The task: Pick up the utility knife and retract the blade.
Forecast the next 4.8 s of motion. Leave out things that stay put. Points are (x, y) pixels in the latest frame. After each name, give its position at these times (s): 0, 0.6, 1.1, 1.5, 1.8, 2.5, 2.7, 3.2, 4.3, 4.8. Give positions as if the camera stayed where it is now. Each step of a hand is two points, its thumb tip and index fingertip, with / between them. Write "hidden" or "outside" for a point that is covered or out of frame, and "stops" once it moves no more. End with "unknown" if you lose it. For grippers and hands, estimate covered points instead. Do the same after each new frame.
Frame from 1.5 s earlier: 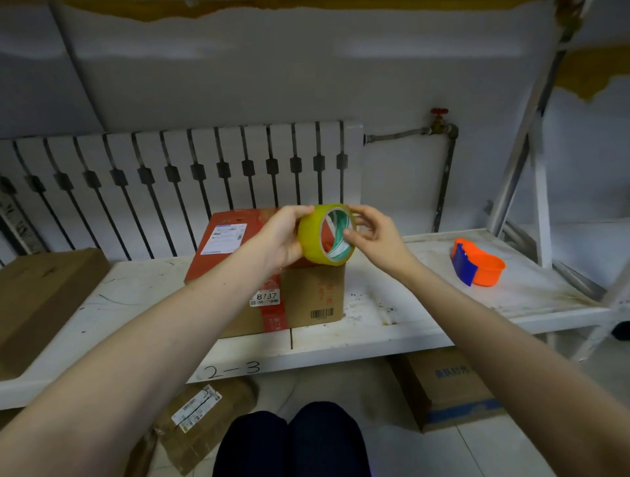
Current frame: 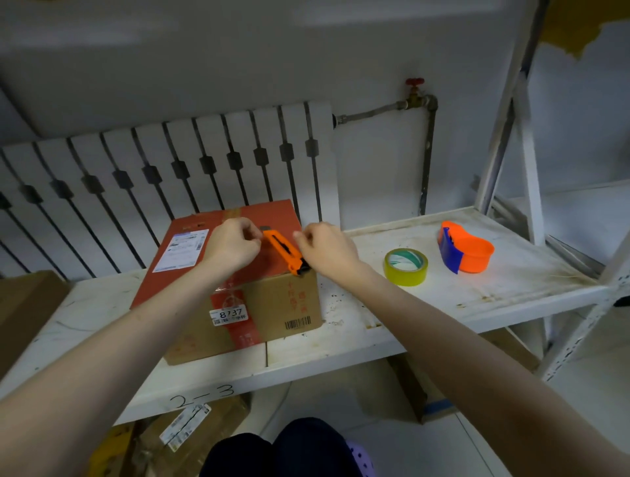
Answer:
orange utility knife: (285, 251) (256, 239) (230, 236) (232, 237) (239, 236) (257, 236) (260, 233) (263, 234) (300, 225) (300, 219)
left hand: (255, 236)/(262, 237) (237, 229)/(253, 241) (217, 224)/(224, 233) (219, 227)/(223, 234) (227, 224)/(229, 230) (246, 223)/(249, 225) (249, 220)/(252, 221) (251, 221)/(253, 223) (288, 211)/(291, 213) (284, 207)/(287, 207)
right hand: (293, 229)/(305, 248) (256, 249)/(265, 246) (229, 231)/(232, 257) (234, 235)/(231, 255) (238, 224)/(233, 254) (258, 236)/(248, 252) (264, 230)/(256, 256) (266, 236)/(263, 260) (309, 241)/(303, 248) (321, 249)/(323, 224)

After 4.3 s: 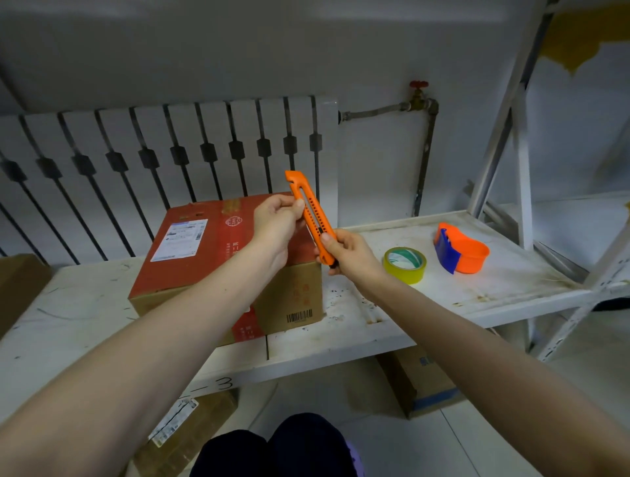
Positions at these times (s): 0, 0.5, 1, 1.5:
orange utility knife: (313, 217) (311, 212) (316, 215) (338, 219)
left hand: (301, 203)/(305, 205) (294, 198)/(297, 199) (306, 200)/(311, 199) (313, 213)/(303, 211)
right hand: (322, 233)/(315, 241) (332, 242)/(333, 218) (329, 256)/(331, 236) (347, 243)/(357, 231)

